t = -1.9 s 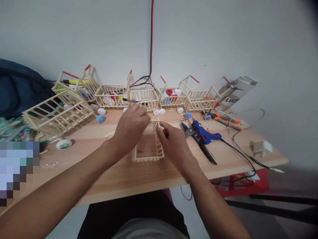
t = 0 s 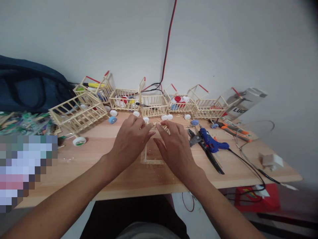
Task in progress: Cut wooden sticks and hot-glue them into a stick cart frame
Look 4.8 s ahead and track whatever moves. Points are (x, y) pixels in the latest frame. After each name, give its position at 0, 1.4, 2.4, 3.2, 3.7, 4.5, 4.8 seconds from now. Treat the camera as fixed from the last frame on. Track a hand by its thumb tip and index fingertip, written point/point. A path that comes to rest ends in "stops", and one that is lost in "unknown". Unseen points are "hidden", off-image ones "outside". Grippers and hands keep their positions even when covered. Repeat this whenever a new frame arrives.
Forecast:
left hand: (153, 131)/(152, 127) (149, 132)/(154, 131) (150, 131)/(154, 129) (142, 123)/(140, 115) (150, 134)/(141, 136) (149, 131)/(146, 124) (141, 127)/(150, 127)

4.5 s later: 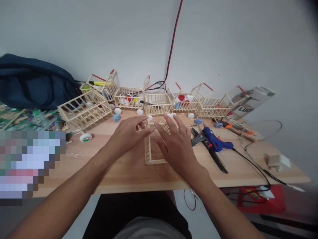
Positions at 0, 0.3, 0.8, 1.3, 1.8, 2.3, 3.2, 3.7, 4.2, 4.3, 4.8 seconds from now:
left hand: (153, 129)/(150, 122) (145, 125)/(154, 124) (146, 127)/(152, 127) (147, 128)/(152, 128) (145, 122)/(147, 115) (151, 130)/(150, 124) (151, 132)/(149, 129) (150, 127)/(148, 123) (160, 120)/(160, 119) (164, 121)/(163, 121) (165, 124)/(163, 125)
right hand: (158, 137)/(155, 124) (161, 137)/(160, 124) (161, 136)/(160, 124) (161, 137)/(160, 124) (164, 134)/(161, 122) (159, 122)/(159, 123) (159, 121)/(159, 124) (170, 114)/(166, 111) (185, 123)/(178, 129) (184, 125)/(179, 135) (172, 138)/(183, 148)

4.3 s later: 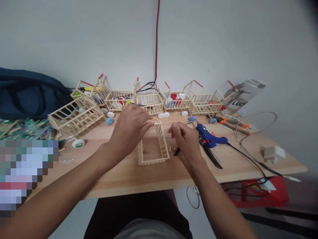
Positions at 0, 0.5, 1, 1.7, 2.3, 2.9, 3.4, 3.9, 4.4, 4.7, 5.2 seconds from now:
left hand: (153, 122)/(152, 122) (156, 125)/(155, 126) (156, 122)/(154, 125) (154, 119)/(155, 120) (153, 122)/(152, 126) (134, 121)/(137, 118) (138, 130)/(141, 126) (141, 134)/(142, 129) (142, 135)/(140, 135) (141, 135)/(142, 130) (142, 135)/(142, 131)
right hand: (173, 124)/(171, 134) (163, 138)/(175, 147) (164, 141)/(174, 147) (164, 140)/(174, 147) (165, 140)/(174, 147) (166, 122)/(163, 124) (148, 123)/(147, 123) (148, 124)/(148, 126) (150, 135)/(146, 123) (148, 139)/(147, 125) (147, 141)/(148, 124)

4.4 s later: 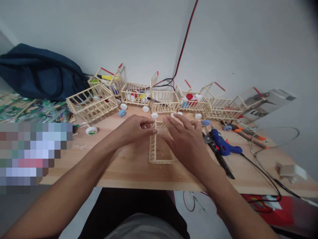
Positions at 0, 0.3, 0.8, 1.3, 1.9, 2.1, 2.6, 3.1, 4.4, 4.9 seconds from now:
thin wooden stick: hidden hidden hidden hidden hidden hidden hidden (152, 111) (159, 112) (202, 117)
left hand: (157, 131)/(153, 131) (157, 131)/(156, 126) (157, 132)/(156, 128) (138, 117)/(139, 117) (128, 127)/(131, 129) (127, 128)/(129, 130) (128, 126)/(128, 128) (146, 113)/(144, 113) (162, 115)/(160, 119) (182, 116)/(185, 115)
right hand: (165, 132)/(163, 120) (163, 137)/(162, 122) (161, 138)/(164, 121) (177, 121)/(176, 107) (192, 114)/(186, 107) (193, 113)/(186, 107) (198, 112)/(188, 109) (196, 112)/(188, 112) (198, 137)/(192, 130) (208, 125)/(204, 130)

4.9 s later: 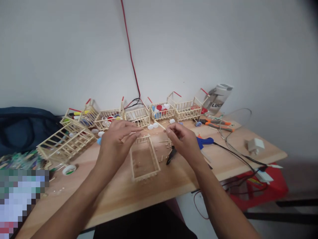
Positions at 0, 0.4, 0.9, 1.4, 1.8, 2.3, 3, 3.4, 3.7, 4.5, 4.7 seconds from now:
thin wooden stick: (162, 127) (164, 134) (162, 135) (162, 136) (161, 136) (161, 137) (160, 139) (159, 138) (159, 138) stops
left hand: (142, 133)/(145, 131) (143, 136)/(145, 135) (144, 138)/(146, 138) (143, 138)/(146, 140) stops
right hand: (168, 132)/(168, 137) (167, 134)/(167, 138) (163, 135)/(165, 139) (163, 135)/(165, 140) (163, 136)/(164, 140) (163, 136)/(165, 141) (163, 138)/(165, 143) (162, 138)/(163, 143) (162, 137)/(163, 142) (163, 135)/(165, 141) (164, 134)/(165, 139)

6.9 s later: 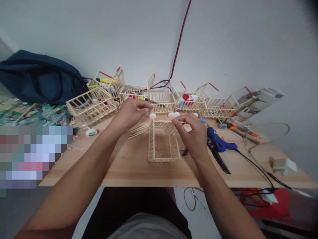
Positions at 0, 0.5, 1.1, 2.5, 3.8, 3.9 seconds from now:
thin wooden stick: (171, 121) (186, 116) (183, 121) stops
left hand: (148, 110)/(153, 109) (165, 119)/(165, 121) (166, 121)/(165, 124) stops
right hand: (175, 120)/(175, 125) (190, 116)/(189, 121) (188, 120)/(186, 125) (188, 125)/(191, 132) (187, 123)/(188, 127) (185, 122)/(187, 126)

